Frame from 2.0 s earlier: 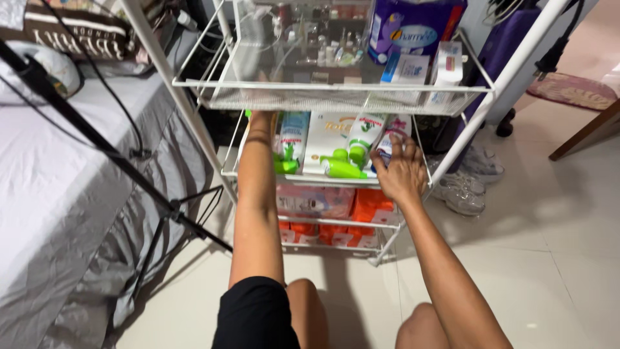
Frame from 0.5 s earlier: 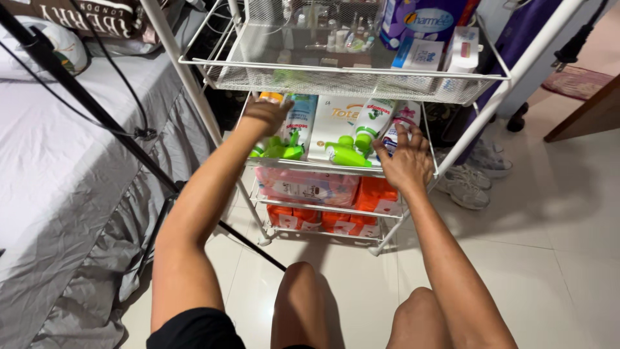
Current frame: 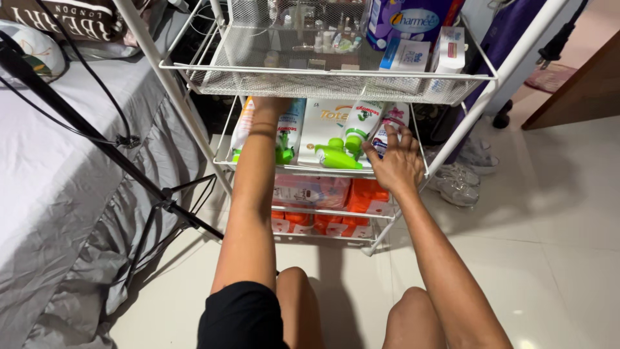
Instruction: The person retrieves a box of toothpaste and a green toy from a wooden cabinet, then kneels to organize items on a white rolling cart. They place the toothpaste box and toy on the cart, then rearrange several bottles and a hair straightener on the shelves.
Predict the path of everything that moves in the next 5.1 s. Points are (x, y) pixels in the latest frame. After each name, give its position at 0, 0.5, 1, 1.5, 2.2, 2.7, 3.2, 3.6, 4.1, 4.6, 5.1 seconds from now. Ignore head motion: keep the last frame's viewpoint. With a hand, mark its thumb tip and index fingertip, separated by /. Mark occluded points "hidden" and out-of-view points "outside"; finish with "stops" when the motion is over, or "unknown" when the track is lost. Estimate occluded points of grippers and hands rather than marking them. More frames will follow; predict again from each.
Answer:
green and white tube with green cap: (361, 122) (361, 122) (361, 122) (361, 122) (354, 118) (353, 118) (356, 116) (377, 121) (376, 129) stops
bright green plastic toy: (337, 157) (337, 157) (337, 157) (348, 165) (318, 154) (280, 145) (315, 168) (315, 168) (341, 170) (320, 157) (321, 156)
white and pink bottle with dark blue label: (389, 127) (389, 127) (389, 127) (389, 127) (389, 127) (389, 127) (389, 128) (406, 122) stops
left hand: (291, 81)/(287, 67) (287, 85)/(281, 68) (294, 87)/(292, 72) (353, 151)/(337, 129) (321, 124)/(319, 117) (270, 116)/(258, 117) (348, 114)/(331, 95) (396, 139)/(370, 107) (317, 165)/(332, 152) (330, 155)/(310, 141) (287, 148)/(271, 133)
right hand: (362, 147)/(389, 127) (363, 150)/(389, 127) (368, 146)/(384, 129) (365, 147)/(384, 130) (362, 149)/(382, 127) (363, 149)/(384, 128) (368, 153)/(378, 130) (388, 149)/(399, 133) (380, 142)/(394, 134) (379, 140)/(395, 133) (370, 150)/(383, 126)

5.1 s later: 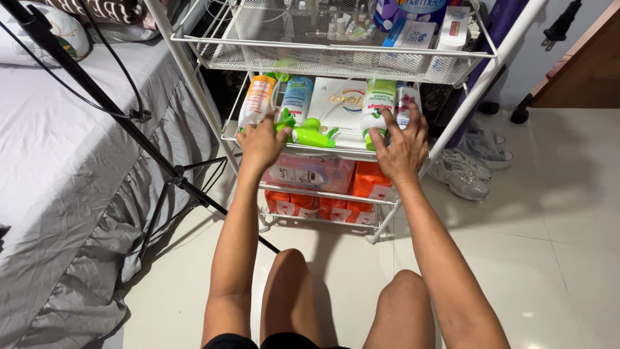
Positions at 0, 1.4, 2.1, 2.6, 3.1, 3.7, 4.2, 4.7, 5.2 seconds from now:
blue and white box: (410, 40) (410, 40) (410, 40) (410, 40) (410, 40) (419, 69) (402, 67) (399, 53) (389, 69)
left hand: (291, 128)/(277, 113) (285, 76)/(277, 69) (375, 58)/(360, 22) (371, 83)/(351, 53) (383, 55)/(361, 30) (403, 75)/(388, 79) (379, 66)/(365, 75) (368, 56)/(354, 52) (380, 69)/(365, 65)
right hand: (371, 132)/(386, 109) (364, 138)/(379, 113) (370, 139)/(387, 107) (371, 147)/(390, 114) (388, 147)/(398, 117) (426, 30)/(450, 21) (446, 51)/(451, 25) (449, 45)/(447, 18) (422, 56)/(436, 35)

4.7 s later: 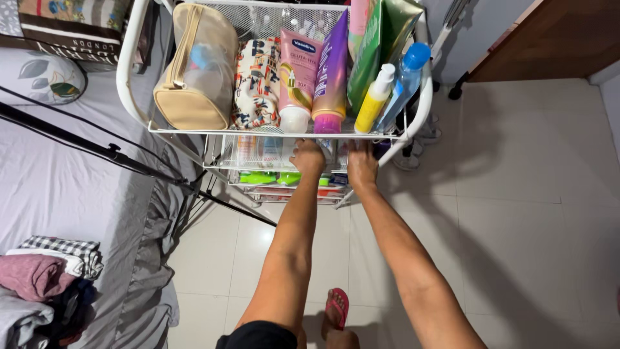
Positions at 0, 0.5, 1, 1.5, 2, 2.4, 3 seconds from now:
left hand: (313, 148)/(306, 140) (323, 145)/(314, 136) (323, 150)/(320, 140) (322, 147)/(317, 145) (319, 146)/(314, 147) (329, 146)/(317, 144) (322, 155)/(321, 143)
right hand: (353, 152)/(352, 136) (343, 146)/(351, 131) (351, 147)/(353, 142) (347, 152)/(355, 134) (334, 146)/(349, 131) (334, 145)/(347, 130) (337, 186)/(346, 166)

